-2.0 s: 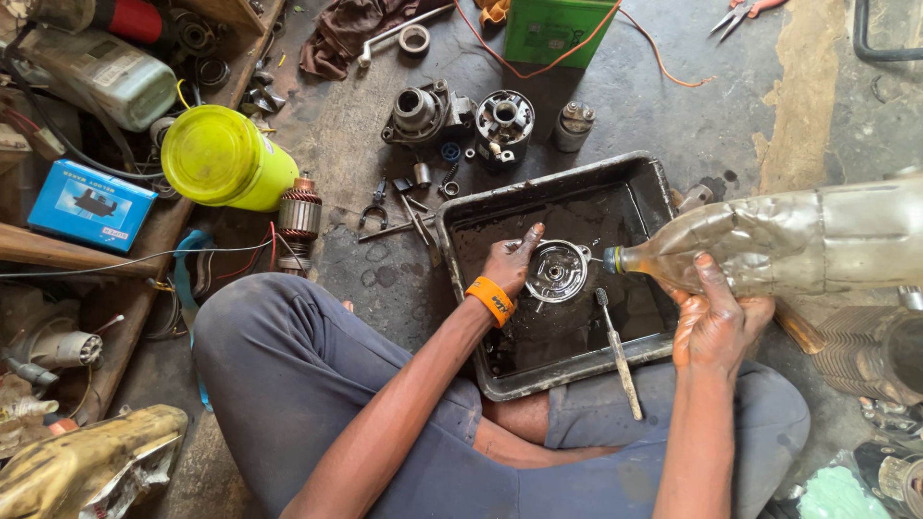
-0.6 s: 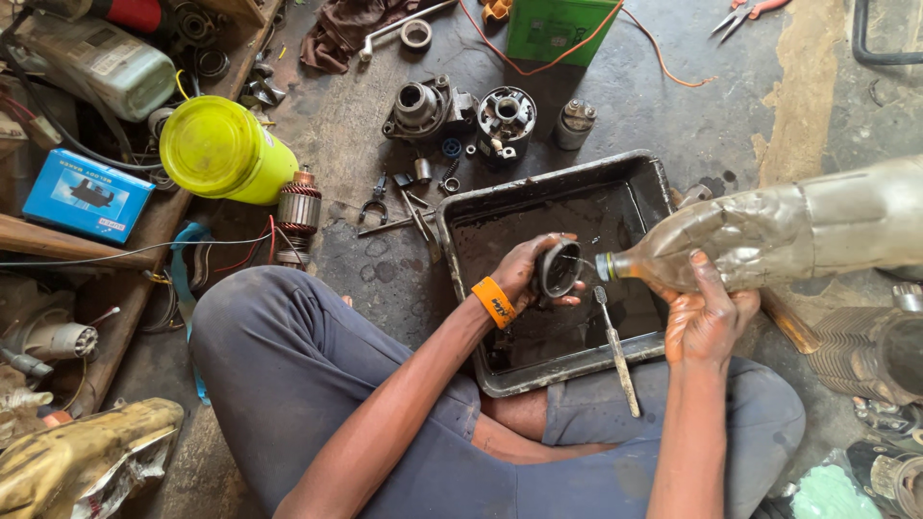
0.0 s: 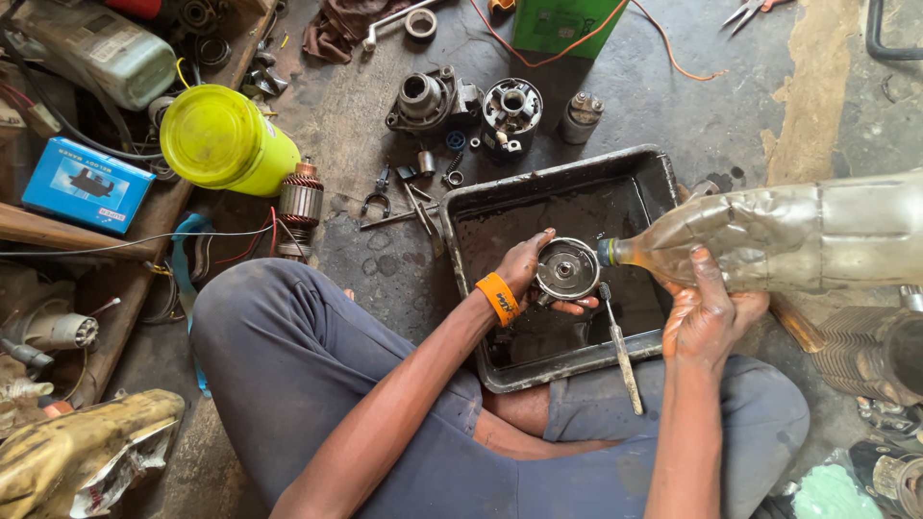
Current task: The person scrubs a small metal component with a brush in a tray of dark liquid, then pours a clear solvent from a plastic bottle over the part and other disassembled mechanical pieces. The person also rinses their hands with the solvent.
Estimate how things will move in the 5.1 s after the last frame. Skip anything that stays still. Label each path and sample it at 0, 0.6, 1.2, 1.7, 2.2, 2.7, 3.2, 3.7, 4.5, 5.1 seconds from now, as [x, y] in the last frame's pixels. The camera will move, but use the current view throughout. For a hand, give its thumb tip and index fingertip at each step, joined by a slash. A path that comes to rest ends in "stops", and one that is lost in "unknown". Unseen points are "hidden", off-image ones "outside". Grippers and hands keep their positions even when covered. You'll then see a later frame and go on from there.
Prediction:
round metal end cap: [567, 268] [566, 261] [558, 257] [558, 257] [568, 246] [567, 253] [571, 255] [580, 267] [648, 279] [554, 247]
clear plastic bottle with blue cap: [793, 235] [776, 224] [788, 237] [795, 242] [793, 234] [768, 239] [759, 239] [746, 248] [756, 247] [746, 243]
left hand: [547, 234]/[569, 257] [555, 221]/[589, 229] [553, 221]/[572, 231] [544, 217]/[574, 236] [567, 249]/[577, 219] [577, 262]/[580, 229] [573, 254]/[585, 223] [577, 278]/[598, 234] [591, 302]/[689, 303] [555, 253]/[555, 211]
right hand: [694, 258]/[726, 234] [681, 270]/[723, 235] [700, 267]/[750, 243] [708, 260]/[744, 249] [732, 256]/[718, 232] [749, 258]/[731, 233] [742, 260]/[719, 235] [736, 268]/[710, 241] [748, 264]/[718, 241] [741, 264]/[712, 236]

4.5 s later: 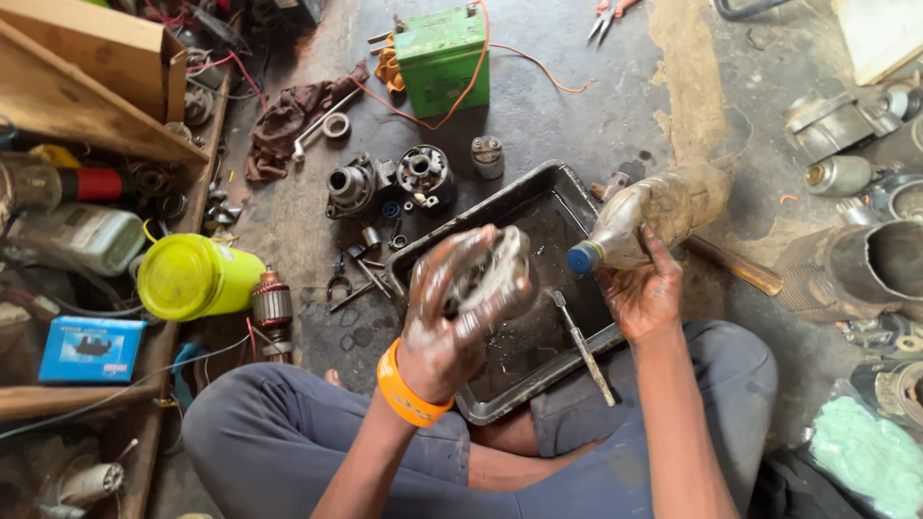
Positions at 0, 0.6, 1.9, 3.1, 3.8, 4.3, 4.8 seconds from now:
round metal end cap: [493, 277] [471, 271] [508, 292] [502, 277] [498, 268] [495, 270] [488, 280]
clear plastic bottle with blue cap: [656, 212] [644, 212] [650, 169] [655, 204] [692, 198] [694, 197] [700, 199]
left hand: [471, 309]/[512, 287] [475, 275]/[460, 242] [495, 277]/[506, 268] [494, 288]/[491, 248] [479, 300]/[484, 261] [482, 299]/[483, 262] [487, 281]/[486, 259]
right hand: [652, 230]/[627, 217] [644, 232]/[619, 215] [570, 249]/[588, 217] [634, 236]/[622, 217] [615, 244]/[640, 214] [621, 244]/[649, 220] [636, 237]/[668, 225]

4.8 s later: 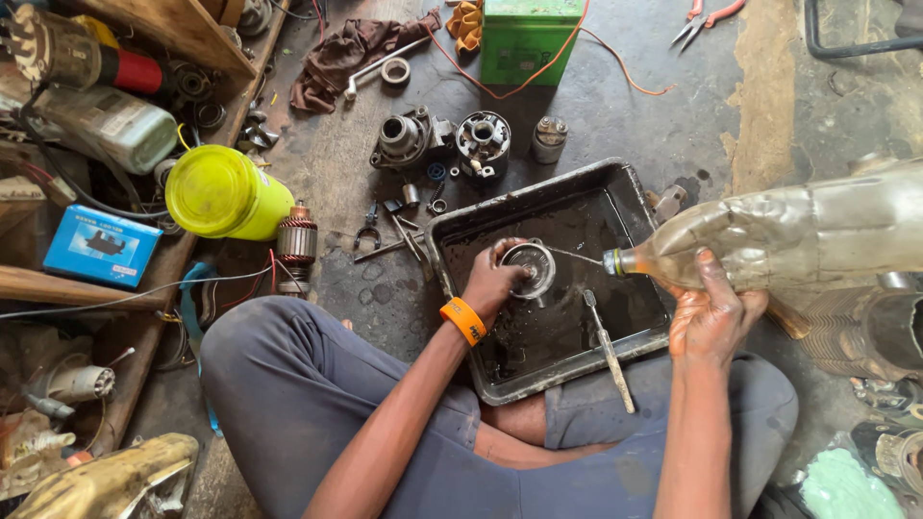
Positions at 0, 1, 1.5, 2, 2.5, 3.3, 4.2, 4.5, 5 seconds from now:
clear plastic bottle with blue cap: [786, 238] [754, 220] [750, 222] [753, 222] [753, 224] [717, 227] [778, 217] [799, 225] [758, 223]
left hand: [527, 270]/[530, 247] [524, 263]/[515, 258] [527, 273]/[523, 254] [533, 277]/[525, 250] [518, 257]/[519, 236] [524, 270]/[533, 243] [522, 244]/[537, 262] [532, 256]/[540, 262] [534, 261]/[537, 261]
right hand: [708, 261]/[740, 256] [663, 266]/[697, 238] [660, 263]/[703, 235] [656, 261]/[697, 228] [685, 257]/[696, 230] [701, 253]/[681, 228] [664, 274]/[697, 235] [692, 256]/[722, 253] [691, 258]/[683, 235]

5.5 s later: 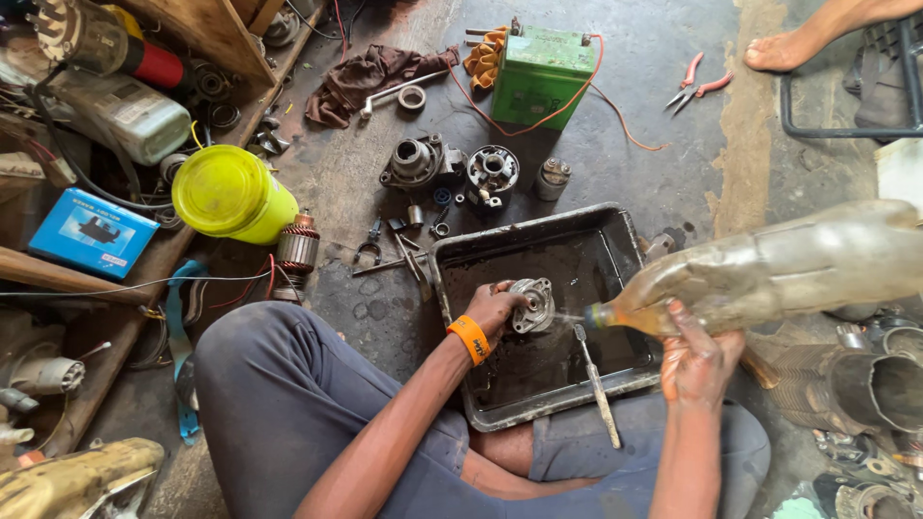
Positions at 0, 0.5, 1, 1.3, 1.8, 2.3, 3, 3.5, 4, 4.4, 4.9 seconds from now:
clear plastic bottle with blue cap: [764, 274] [770, 280] [765, 276] [765, 279] [757, 273] [721, 275] [717, 277] [735, 278] [753, 269] [759, 280] [757, 285]
left hand: [525, 301]/[530, 288] [527, 309]/[525, 287] [527, 303]/[524, 286] [525, 302]/[523, 289] [527, 299]/[523, 294] [538, 295]/[538, 290] [545, 298]/[543, 293] [538, 311]/[539, 287] [532, 313]/[532, 286] [530, 307]/[536, 295] [527, 274]/[532, 291]
right hand: [674, 307]/[705, 277] [679, 311]/[710, 287] [672, 307]/[701, 285] [676, 307]/[705, 289] [678, 305]/[685, 282] [701, 301]/[688, 278] [704, 302]/[687, 278] [708, 300]/[699, 277] [670, 307]/[707, 283] [683, 304]/[712, 282] [691, 305]/[721, 282]

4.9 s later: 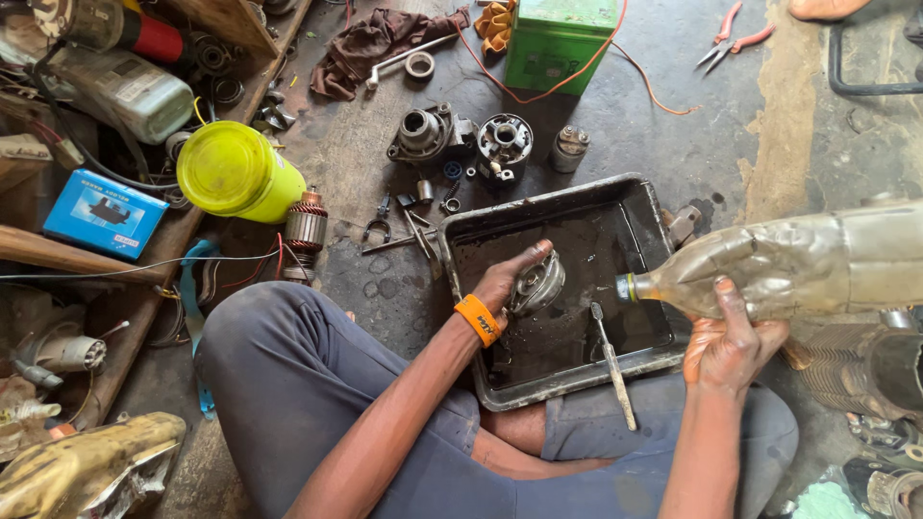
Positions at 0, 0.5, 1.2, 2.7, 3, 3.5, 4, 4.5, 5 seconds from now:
round metal end cap: [538, 283] [537, 284] [542, 289] [587, 308] [543, 306] [374, 163] [359, 166] stops
clear plastic bottle with blue cap: [793, 265] [776, 267] [755, 261] [723, 245] [719, 246] [720, 254] [712, 255] [724, 255] [736, 247]
cast metal starter motor housing: [428, 136] [428, 136] [428, 136] [428, 136] [428, 136] [428, 136] [435, 116] [397, 49] [504, 250]
left hand: [540, 251]/[545, 268] [534, 250]/[538, 272] [537, 248]/[559, 274] [591, 345]/[608, 296] [544, 341]/[544, 309] [355, 138]/[355, 135] [439, 133]/[417, 76] [399, 54]/[377, 51] [476, 221]/[516, 232]
right hand: [718, 286]/[752, 260] [695, 295]/[754, 262] [680, 303]/[726, 266] [733, 266]/[709, 244] [736, 264]/[710, 240] [742, 270]/[713, 245] [730, 275]/[704, 257] [737, 280]/[717, 261] [720, 278]/[703, 253]

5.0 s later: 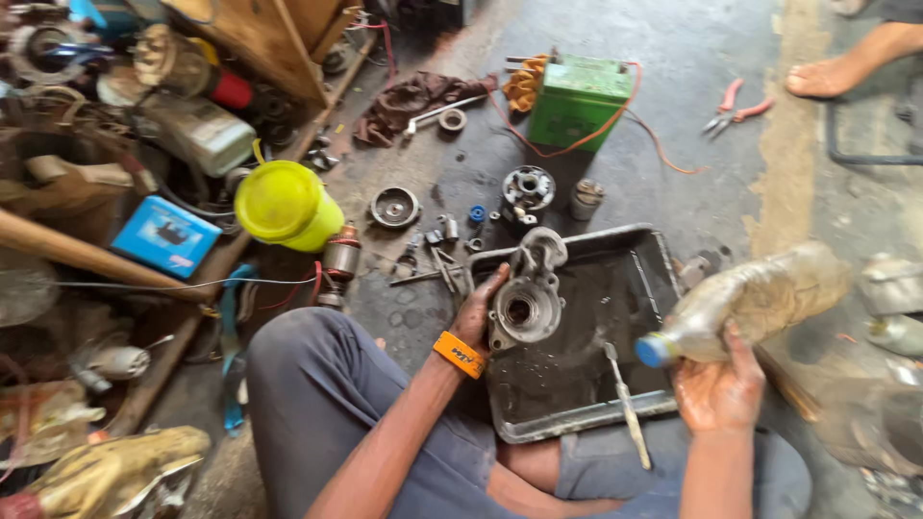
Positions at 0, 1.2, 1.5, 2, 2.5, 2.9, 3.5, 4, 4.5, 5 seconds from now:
clear plastic bottle with blue cap: [750, 298] [798, 387] [800, 419] [796, 383] [784, 373] [756, 339] hidden hidden hidden [752, 293]
cast metal starter motor housing: [528, 293] [552, 332] [546, 335] [540, 327] [542, 316] [570, 334] [608, 318] [614, 306] [607, 299] [555, 284]
left hand: [503, 264]/[540, 276] [536, 299]/[550, 306] [527, 301]/[544, 300] [515, 301]/[550, 309] [523, 290]/[575, 315] [534, 309]/[563, 314] [572, 309]/[595, 302] [579, 307]/[598, 294] [577, 309]/[591, 286] [554, 290]/[569, 291]
right hand: [736, 327]/[718, 303] [725, 406]/[853, 374] [765, 431]/[890, 409] [783, 399]/[824, 368] [795, 406]/[812, 362] [791, 351]/[771, 324] [753, 302]/[736, 282] [748, 291]/[732, 272] [747, 296]/[730, 276] [767, 317]/[739, 298]

